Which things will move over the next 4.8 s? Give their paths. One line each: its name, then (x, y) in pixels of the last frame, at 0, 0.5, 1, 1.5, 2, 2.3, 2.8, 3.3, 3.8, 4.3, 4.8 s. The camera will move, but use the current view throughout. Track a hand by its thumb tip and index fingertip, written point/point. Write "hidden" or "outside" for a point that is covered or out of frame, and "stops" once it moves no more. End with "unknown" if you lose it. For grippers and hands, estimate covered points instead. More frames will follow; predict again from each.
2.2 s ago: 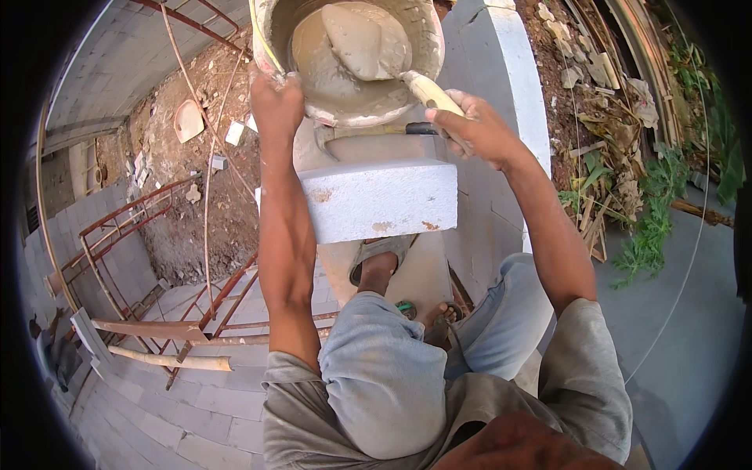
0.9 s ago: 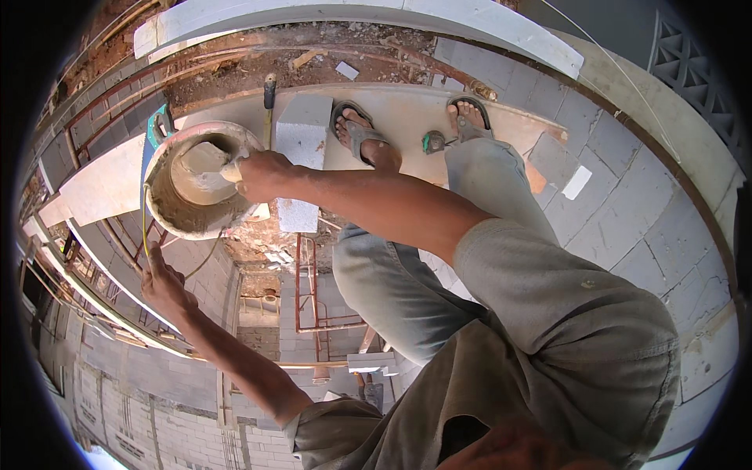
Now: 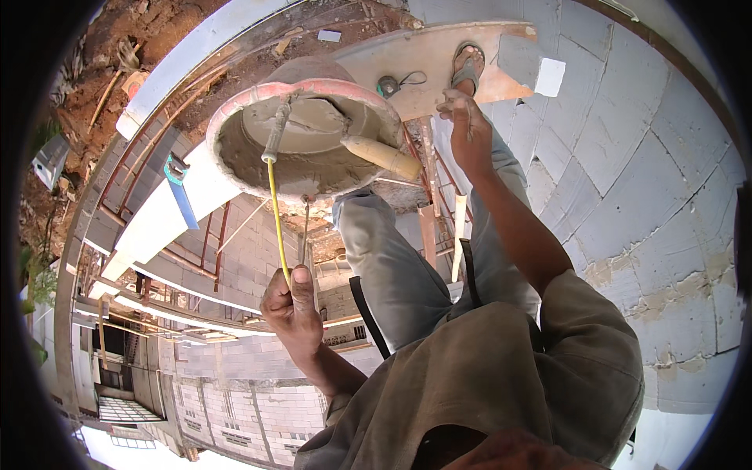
pink mortar bucket with yellow handle: (305, 135) (371, 110) (391, 81) (397, 78) (398, 78) (393, 76) (394, 77) (394, 94) (399, 98) (396, 101) (396, 90)
trowel with wooden handle: (341, 136) (393, 108) (411, 77) (411, 82) (413, 80) (450, 83) (454, 82) outside outside outside (504, 42)
green and black tape measure: (388, 86) (393, 91) (500, 88) (498, 80) stops
left hand: (290, 268)/(298, 300) (384, 187)/(379, 221) (410, 148)/(402, 176) (367, 129)/(375, 147) (324, 109)/(334, 106) (322, 101)/(333, 99) (320, 105)/(316, 103) (331, 137)/(333, 140) (335, 140)/(337, 143) (333, 142)/(337, 143) (320, 136)/(337, 125)
right hand: (434, 113)/(429, 99) (391, 100)/(392, 78) (498, 87)/(502, 94) (443, 103)/(442, 84) (437, 107)/(443, 88) (480, 111)/(480, 95) (491, 103)/(485, 86) outside outside outside (516, 85)/(514, 78)

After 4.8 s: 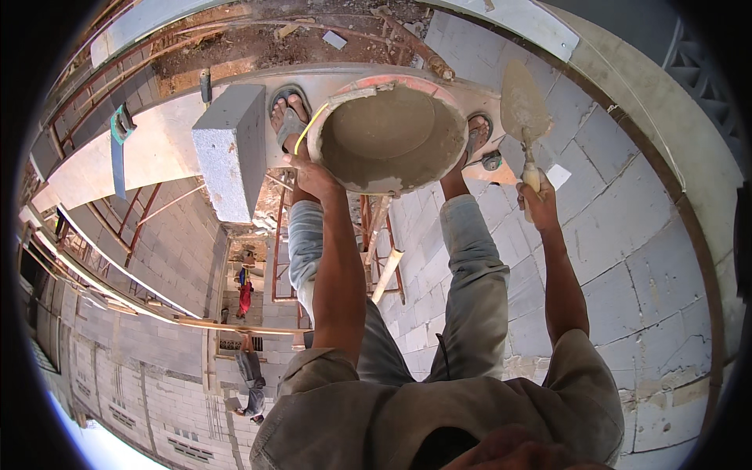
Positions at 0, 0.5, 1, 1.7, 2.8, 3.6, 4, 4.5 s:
pink mortar bucket with yellow handle: (388, 135) (385, 145) (364, 153) (360, 154) (363, 153) (378, 151) (379, 157) (375, 139)
trowel with wooden handle: (526, 132) (431, 15) outside (509, 39) (569, 56) (441, 6) (558, 31) (487, 182)
left hand: (283, 158)/(306, 148) (297, 176)/(317, 168) (292, 180)/(305, 176) (286, 182)/(292, 179) (284, 186)/(293, 174) (292, 177)/(309, 169) (294, 180)/(305, 173) (276, 165)/(305, 162)
right hand: (518, 181)/(518, 172) (439, 56)/(438, 56) (363, 23)/(366, 39) (519, 72)/(509, 78) (548, 75)/(559, 73) (446, 25)/(448, 36) (556, 32)/(544, 38) (482, 221)/(491, 203)

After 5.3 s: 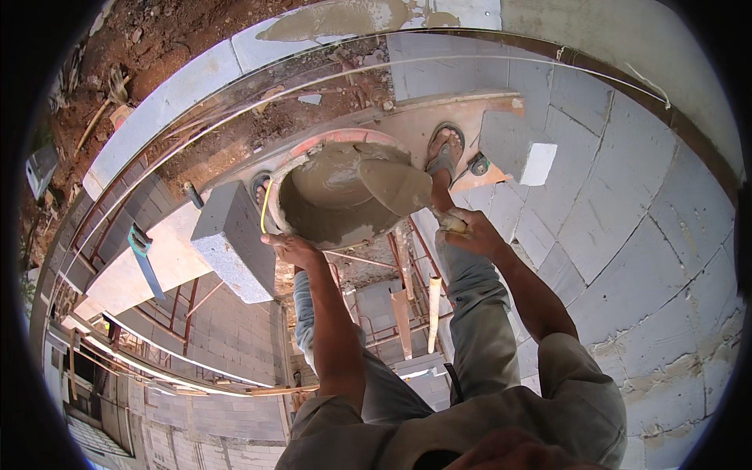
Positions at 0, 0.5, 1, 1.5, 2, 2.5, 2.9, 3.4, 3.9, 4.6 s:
pink mortar bucket with yellow handle: (344, 188) (336, 198) (338, 203) (355, 177) (358, 175) (334, 197) (327, 204) (329, 213) stops
trowel with wooden handle: (421, 202) (477, 39) (473, 38) (456, 188) (420, 194) (445, 148) (468, 29) (433, 24) (435, 27) (448, 28)
left hand: (261, 237)/(289, 228) (265, 241)/(279, 242) (264, 246)/(277, 248) (272, 213)/(285, 216) (272, 212)/(281, 206) (275, 243)/(295, 241) (272, 247)/(283, 245) stops
right hand: (444, 234)/(445, 218) (480, 85)/(484, 67) (483, 77)/(487, 61) (469, 224)/(474, 203) (436, 228)/(443, 213) (449, 193)/(449, 180) (456, 55)/(442, 48) (423, 50)/(411, 50) (419, 43)/(409, 43) (436, 43)/(424, 42)

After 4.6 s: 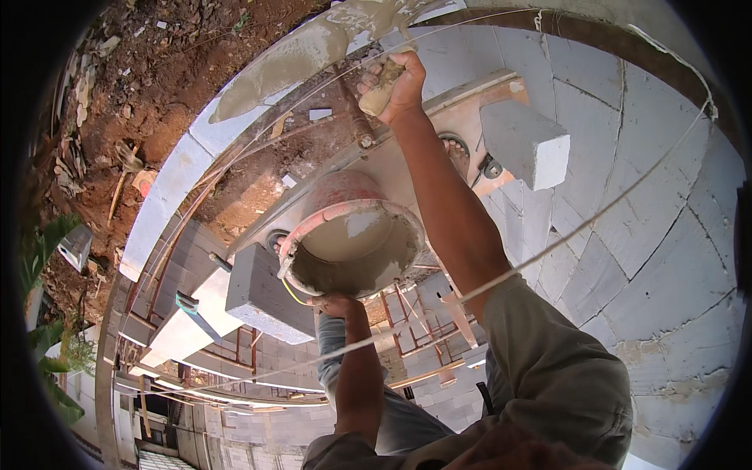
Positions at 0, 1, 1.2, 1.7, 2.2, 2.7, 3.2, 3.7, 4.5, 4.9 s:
trowel with wooden handle: (402, 33) (443, 44) (452, 26) (448, 58) (393, 114) (366, 65) (470, 163) (377, 73) (463, 50) (367, 90)
left hand: (305, 298)/(315, 287) (310, 302)/(319, 287) (305, 298)/(314, 285) (308, 296)/(317, 281) (310, 295)/(320, 279) (313, 292)/(326, 276) (315, 290)/(330, 282) (319, 280)/(329, 280) (309, 293)/(318, 285) (316, 285)/(323, 280)
right hand: (394, 56)/(382, 58) (441, 72)/(454, 78) (436, 55)/(451, 61) (430, 90)/(442, 94) (419, 148)/(431, 123) (403, 98)/(412, 75) (475, 202)/(489, 183) (406, 115)/(419, 88) (464, 76)/(477, 78) (381, 119)/(397, 109)

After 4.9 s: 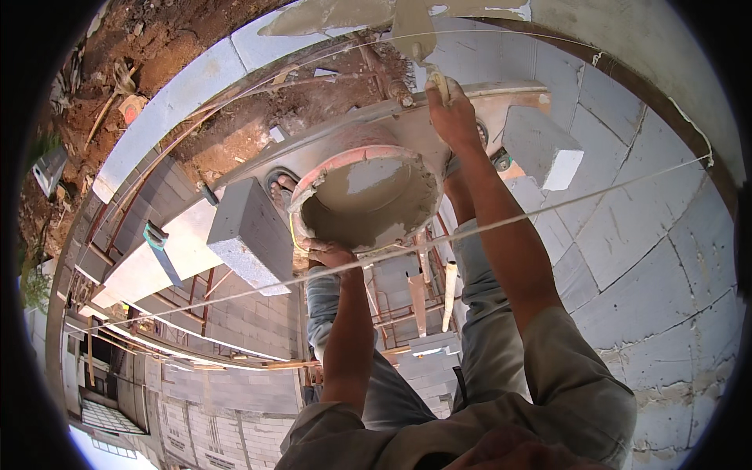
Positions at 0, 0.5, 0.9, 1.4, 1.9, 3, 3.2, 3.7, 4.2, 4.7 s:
trowel with wooden handle: (421, 56) (438, 66) (393, 72) (504, 54) (498, 133) (401, 213) (419, 196) (413, 185) (409, 186) (385, 195)
left hand: (306, 236)/(309, 234) (307, 237)/(314, 238) (300, 239)/(312, 241) (295, 242)/(299, 239) (305, 235)/(315, 243) (271, 230)/(224, 235) (273, 263)/(227, 265) (278, 272)/(235, 273) (226, 292)/(239, 279) (212, 275)/(230, 265)
right hand: (428, 85)/(440, 82) (446, 99)/(460, 91) (410, 109)/(427, 93) (494, 74)/(499, 79) (509, 181)/(498, 174) (406, 250)/(423, 234) (433, 241)/(444, 218) (427, 224)/(435, 199) (423, 223)/(430, 200) (388, 228)/(404, 212)

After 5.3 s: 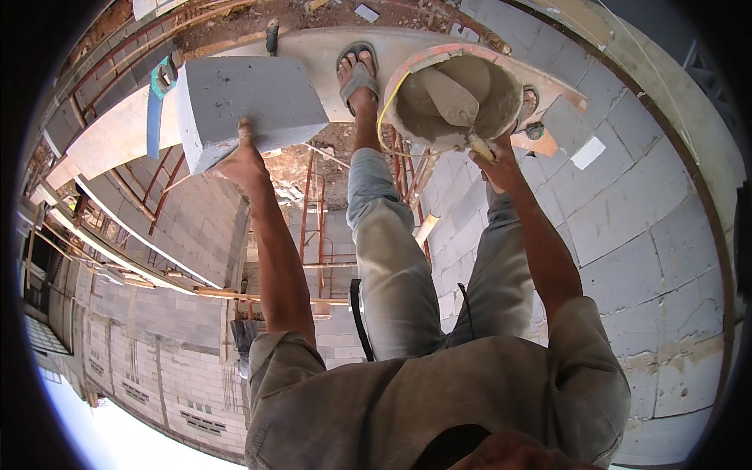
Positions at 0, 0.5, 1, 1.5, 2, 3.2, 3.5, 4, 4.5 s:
trowel with wooden handle: (466, 121) (502, 144) (465, 128) (390, 138) (432, 129) (377, 49) (394, 69) (395, 30) (355, 52)
large light gray concrete block: (247, 108) (343, 71) (356, 70) (347, 64) (320, 62) (306, 89) (299, 91) (320, 97) (277, 78)
left hand: (245, 119)/(216, 126) (338, 120)/(292, 90) (342, 114)/(308, 74) (349, 104)/(308, 64) (319, 112)/(270, 76) (293, 138)/(257, 108) (293, 137)/(254, 109) (309, 141)/(267, 109) (294, 127)/(234, 105)
right hand: (471, 155)/(475, 148) (516, 189)/(515, 169) (464, 179)/(473, 150) (380, 194)/(396, 158) (427, 185)/(437, 150) (402, 57)/(404, 79) (426, 99)/(434, 105) (399, 36)/(421, 55) (377, 66)/(383, 89)

